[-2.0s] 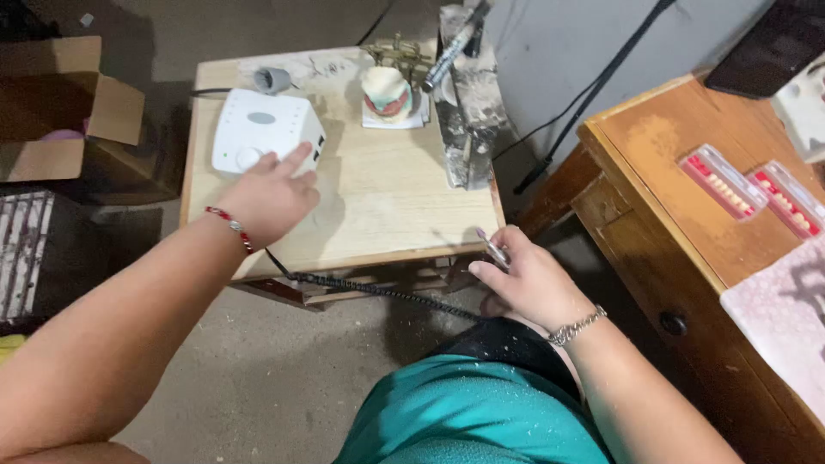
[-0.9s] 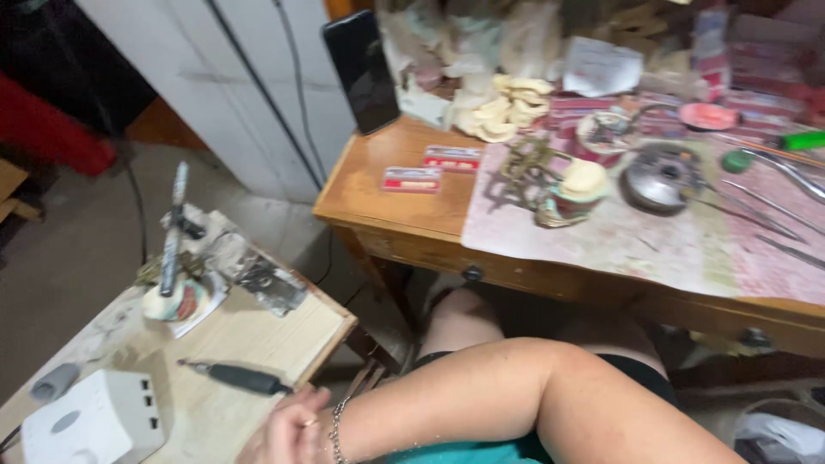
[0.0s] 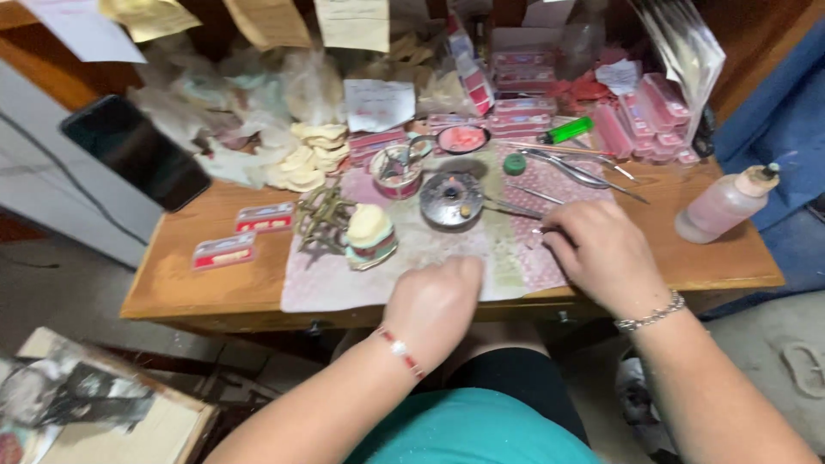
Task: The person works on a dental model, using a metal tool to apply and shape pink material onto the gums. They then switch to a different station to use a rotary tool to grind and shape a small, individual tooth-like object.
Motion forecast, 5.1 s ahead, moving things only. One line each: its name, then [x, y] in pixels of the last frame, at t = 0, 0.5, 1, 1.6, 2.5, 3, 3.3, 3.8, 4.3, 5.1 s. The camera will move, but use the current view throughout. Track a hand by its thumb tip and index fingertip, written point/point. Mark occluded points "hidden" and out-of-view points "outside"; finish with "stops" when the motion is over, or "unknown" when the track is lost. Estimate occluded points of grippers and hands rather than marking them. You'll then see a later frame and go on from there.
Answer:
brass articulator with dental models: [346, 229] [346, 229] [356, 230] [354, 227] [357, 215] [361, 229] [361, 228] [360, 225] [361, 230] [343, 222]
metal wax spatula: [518, 211] [518, 211] [511, 205] [487, 223] [515, 199] [535, 163] [527, 163] [535, 159] [534, 161] [517, 188]
left hand: [463, 279]/[465, 286] [432, 229]/[444, 221] [330, 226]/[352, 195] [321, 219]/[339, 193] [348, 202]/[331, 181] [349, 218]/[337, 193] [347, 218]/[339, 189] [350, 224]/[344, 196] [350, 220]/[337, 194] [327, 204]/[329, 194]
right hand: [551, 237]/[545, 228] [545, 216]/[537, 218] [554, 216]/[517, 198] [484, 233]/[482, 202] [519, 189]/[498, 188] [529, 152]/[521, 152] [514, 151]/[506, 153] [523, 145]/[514, 146] [539, 146]/[520, 152] [525, 176]/[509, 178]

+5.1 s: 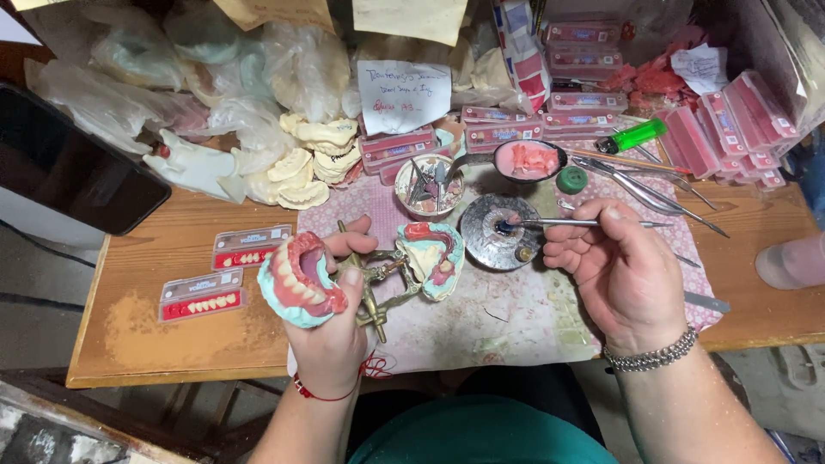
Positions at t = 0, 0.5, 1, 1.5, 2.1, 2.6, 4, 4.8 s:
brass articulator with dental models: [367, 273] [364, 272] [358, 274] [356, 275] [355, 274] [354, 275] [391, 283] [391, 287]
metal wax spatula: [586, 223] [584, 231] [531, 291] [539, 330] [526, 337] [529, 342] [582, 243] [582, 243]
left hand: [355, 270]/[354, 249] [353, 270]/[334, 270] [346, 268]/[336, 269] [341, 267]/[330, 265] [340, 268]/[334, 247] [338, 267]/[337, 260] [381, 269]/[379, 247] [380, 268]/[368, 234]
right hand: [606, 215]/[580, 214] [608, 219]/[580, 220] [541, 290]/[516, 286] [546, 337]/[519, 321] [523, 346]/[501, 324] [531, 348]/[509, 334] [554, 303]/[547, 292] [570, 312]/[571, 307]

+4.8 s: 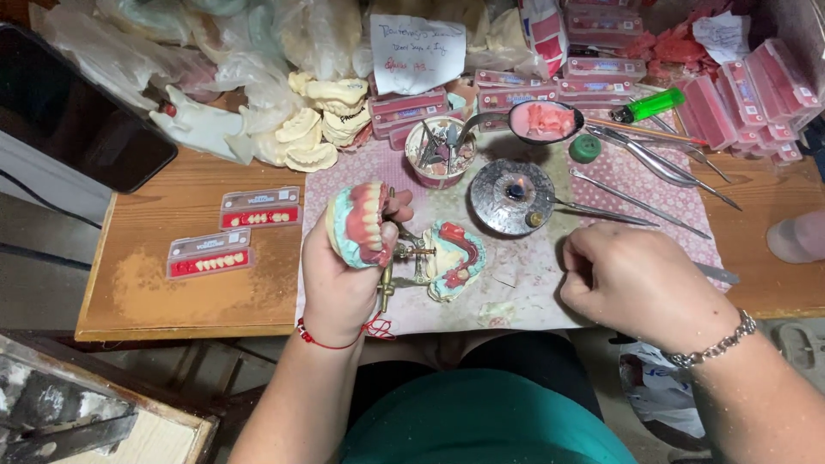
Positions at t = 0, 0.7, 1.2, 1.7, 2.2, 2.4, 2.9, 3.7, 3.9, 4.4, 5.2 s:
small artificial tooth: hidden [478, 275] [471, 273] [461, 275] [461, 275] [456, 279] stops
left hand: [392, 228]/[380, 194] [397, 233]/[381, 192] [403, 237]/[385, 190] [404, 242]/[391, 192] [408, 241]/[391, 189] [404, 240]/[391, 187] [414, 245]/[394, 191] [410, 243]/[396, 193] [408, 242]/[397, 198] [407, 243]/[397, 195] [400, 241]/[397, 197]
right hand: [580, 281]/[582, 276] [478, 279]/[469, 265] [473, 268]/[465, 266] [493, 268]/[497, 252] [480, 264]/[483, 256] [455, 287]/[455, 273] [449, 290]/[449, 282] [457, 287]/[456, 284] [456, 286]/[458, 288] [459, 286]/[459, 286] [460, 291]/[457, 280]

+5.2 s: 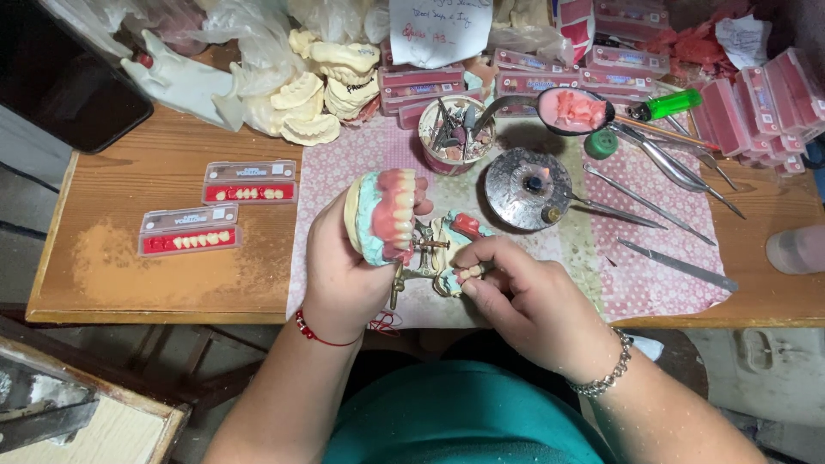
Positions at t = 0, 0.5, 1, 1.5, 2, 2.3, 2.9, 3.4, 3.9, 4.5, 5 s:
brass articulator with dental models: [411, 240] [411, 240] [412, 239] [411, 238] [411, 239] [410, 241] [412, 250] [480, 302] [465, 297] [457, 313] [456, 317]
metal wax spatula: [611, 211] [611, 211] [611, 211] [611, 211] [611, 211] [612, 213] [666, 229] [652, 217] [627, 213] [585, 280] [580, 276]
left hand: [412, 230]/[411, 181] [418, 234]/[409, 183] [417, 230]/[413, 184] [421, 230]/[407, 177] [410, 228]/[403, 176] [424, 227]/[375, 165] [388, 197]/[339, 150] [501, 238]/[482, 175] [485, 234]/[472, 187] [475, 248]/[470, 195] [469, 251]/[464, 185]
right hand: [468, 286]/[465, 274] [463, 280]/[463, 283] [464, 280]/[465, 283] [477, 286]/[475, 267] [539, 259]/[553, 225] [628, 224]/[633, 215] [632, 224]/[629, 215] [624, 190]/[602, 185] [631, 201]/[587, 182] [511, 260]/[546, 268] [503, 255]/[545, 267]

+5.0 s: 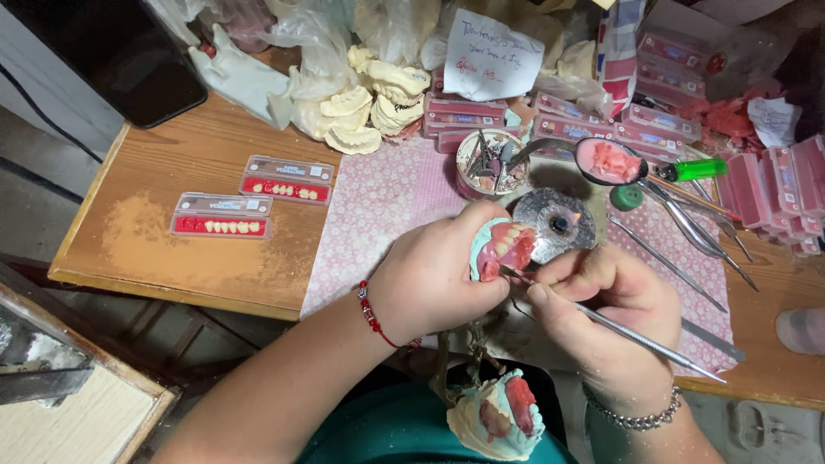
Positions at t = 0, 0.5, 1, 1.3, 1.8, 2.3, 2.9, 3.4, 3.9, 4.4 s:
metal wax spatula: [611, 325] [590, 314] [586, 313] [569, 331] [573, 326] [571, 321] [582, 326] [581, 327] [571, 332] [557, 334]
small piece of pink wax: hidden hidden hidden hidden hidden hidden hidden hidden [489, 270] [479, 283]
left hand: [498, 282]/[500, 216] [508, 280]/[500, 229] [509, 283]/[504, 228] [502, 279]/[501, 228] [503, 279]/[506, 226] [515, 278]/[506, 224] [502, 277]/[507, 230] [506, 274]/[505, 225] [503, 273]/[502, 225] [493, 274]/[500, 217]
right hand: [535, 291]/[576, 310] [538, 297]/[566, 306] [536, 300]/[563, 305] [514, 302]/[550, 323] [521, 300]/[542, 310] [517, 303]/[544, 313] [528, 306]/[553, 317] [526, 303]/[558, 317] [514, 300]/[549, 317] [496, 302]/[536, 322]

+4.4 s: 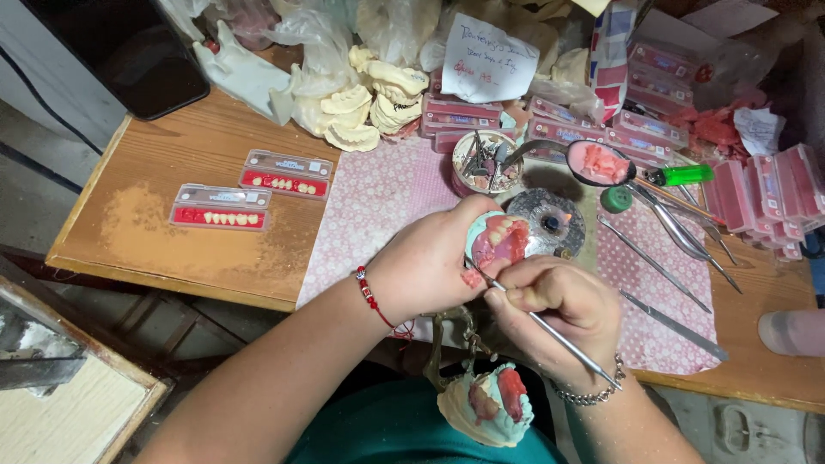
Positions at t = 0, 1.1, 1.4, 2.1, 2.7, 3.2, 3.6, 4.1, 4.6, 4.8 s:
brass articulator with dental models: [467, 333] [466, 333] [467, 333] [474, 331] [473, 332] [485, 338] [263, 290] [322, 332] [473, 355] [468, 356]
metal wax spatula: [547, 326] [534, 302] [518, 299] [676, 164] [648, 186] [713, 213] [550, 438] [601, 413] [709, 215] [697, 295]
small piece of pink wax: [473, 278] [469, 284] [464, 285] [612, 164] [599, 165] hidden hidden hidden hidden hidden
left hand: [487, 271]/[495, 216] [503, 286]/[500, 220] [495, 279]/[495, 225] [508, 276]/[498, 238] [508, 276]/[500, 225] [509, 269]/[516, 218] [249, 191]/[183, 119] [323, 258]/[288, 195] [503, 303]/[492, 240] [502, 309]/[503, 243]
right hand: [489, 297]/[528, 316] [489, 292]/[502, 292] [481, 292]/[474, 284] [626, 161]/[677, 155] [622, 178]/[645, 174] [683, 157]/[727, 172] [492, 378]/[501, 360] [552, 336]/[598, 365] [734, 198]/[740, 173] [719, 256]/[721, 255]

